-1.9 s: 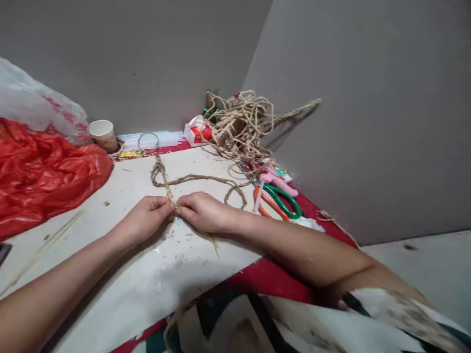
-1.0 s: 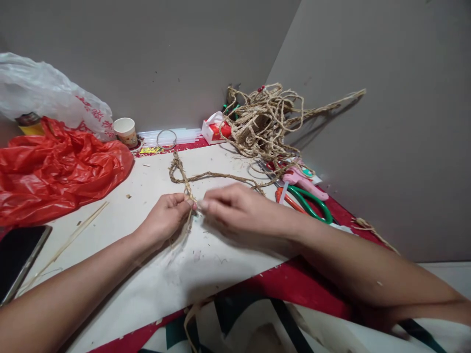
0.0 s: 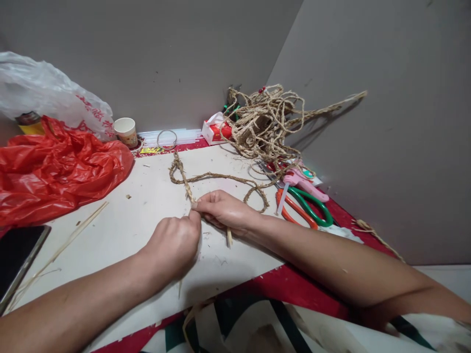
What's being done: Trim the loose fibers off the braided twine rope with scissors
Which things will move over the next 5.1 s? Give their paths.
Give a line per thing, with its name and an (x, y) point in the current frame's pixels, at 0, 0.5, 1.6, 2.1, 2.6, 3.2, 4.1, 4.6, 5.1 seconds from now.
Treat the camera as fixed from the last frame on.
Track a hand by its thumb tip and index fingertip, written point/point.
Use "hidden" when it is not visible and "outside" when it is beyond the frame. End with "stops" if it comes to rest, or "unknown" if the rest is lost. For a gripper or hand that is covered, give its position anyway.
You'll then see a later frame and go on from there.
left hand: (189, 233)/(194, 223) (192, 195)/(193, 213) (197, 206)/(193, 217) (201, 205)/(194, 216) (200, 206)/(197, 216) (209, 244)/(203, 250) (198, 208)/(192, 221) (199, 206)/(189, 224) (206, 210)/(199, 221)
right hand: (192, 208)/(206, 217) (191, 209)/(199, 212) (201, 211)/(209, 226) (200, 210)/(217, 228) (190, 203)/(211, 213) (195, 212)/(198, 219) (200, 213)/(209, 225) (198, 225)/(198, 230) (197, 200)/(201, 213)

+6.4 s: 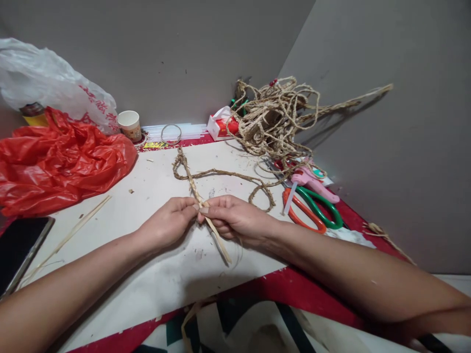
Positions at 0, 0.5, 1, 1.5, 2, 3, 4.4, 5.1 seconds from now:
left hand: (203, 209)/(200, 223) (199, 212)/(197, 225) (206, 212)/(204, 223) (209, 211)/(207, 223) (200, 232)/(200, 234) (202, 208)/(201, 223) (207, 210)/(200, 223) (198, 228)/(195, 232)
right hand: (199, 214)/(202, 221) (209, 213)/(212, 223) (207, 243)/(213, 248) (195, 211)/(207, 223) (201, 216)/(218, 226) (198, 217)/(205, 226) (196, 210)/(209, 227) (197, 214)/(214, 228)

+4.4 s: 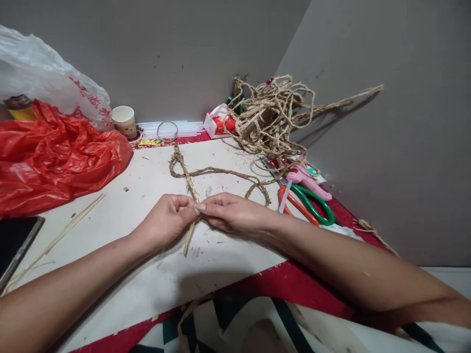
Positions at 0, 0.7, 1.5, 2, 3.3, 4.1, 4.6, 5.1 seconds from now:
left hand: (204, 208)/(197, 221) (195, 226)/(192, 231) (207, 229)/(195, 240) (192, 216)/(197, 203) (206, 214)/(197, 228) (205, 216)/(201, 230) (192, 236)/(198, 237) (203, 206)/(204, 204)
right hand: (193, 208)/(206, 225) (194, 212)/(211, 226) (198, 214)/(204, 225) (197, 212)/(200, 226) (200, 234)/(202, 238) (202, 216)/(213, 227) (202, 217)/(224, 228) (202, 217)/(207, 224)

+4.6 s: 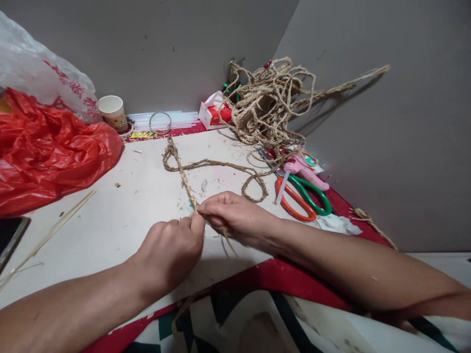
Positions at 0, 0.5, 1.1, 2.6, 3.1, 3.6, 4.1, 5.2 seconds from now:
left hand: (187, 231)/(194, 232) (198, 200)/(198, 198) (194, 213)/(188, 228) (209, 213)/(202, 226) (202, 218)/(190, 233) (208, 244)/(201, 254) (199, 214)/(199, 226) (208, 215)/(198, 227)
right hand: (196, 212)/(219, 222) (196, 212)/(202, 219) (192, 217)/(204, 226) (194, 211)/(211, 229) (205, 210)/(210, 223) (197, 213)/(203, 224) (194, 222)/(201, 229) (207, 219)/(228, 234)

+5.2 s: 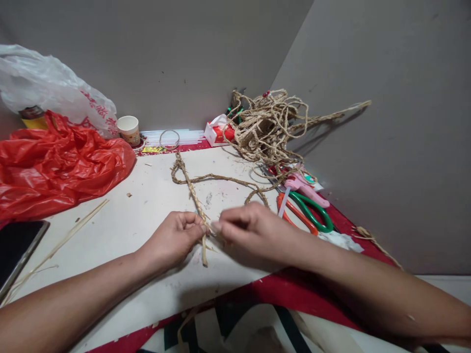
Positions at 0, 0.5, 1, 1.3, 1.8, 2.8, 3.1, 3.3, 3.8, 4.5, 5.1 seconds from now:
left hand: (214, 226)/(205, 237) (215, 228)/(208, 238) (207, 246)/(207, 255) (210, 232)/(197, 251) (207, 228)/(204, 243) (211, 231)/(201, 242) (211, 228)/(202, 240) (211, 230)/(206, 243) (205, 241)/(198, 251) (205, 223)/(205, 227) (206, 231)/(202, 243)
right hand: (214, 230)/(233, 245) (201, 229)/(219, 238) (199, 228)/(209, 244) (204, 227)/(212, 237) (203, 235)/(217, 243) (213, 264)/(234, 278) (205, 218)/(210, 232) (204, 230)/(214, 242) (207, 235)/(217, 246) (206, 232)/(211, 238) (207, 237)/(217, 245)

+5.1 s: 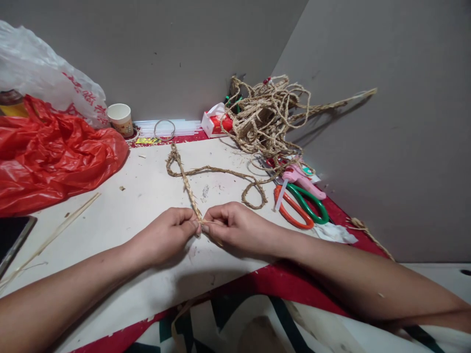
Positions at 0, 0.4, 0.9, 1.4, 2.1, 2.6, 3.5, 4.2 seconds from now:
braided twine rope: (188, 188) (188, 188) (189, 189) (189, 189) (189, 192) (189, 189) (179, 186) (177, 184)
left hand: (201, 225)/(197, 236) (207, 223)/(198, 235) (208, 228)/(200, 237) (210, 225)/(201, 238) (195, 241)/(197, 249) (201, 235)/(208, 238) (189, 221)/(193, 223) (195, 214)/(198, 226)
right hand: (202, 230)/(213, 238) (212, 225)/(218, 235) (210, 239)/(231, 253) (199, 225)/(215, 232) (197, 229)/(215, 246) (204, 227)/(214, 236) (203, 219)/(211, 229) (204, 224)/(190, 210)

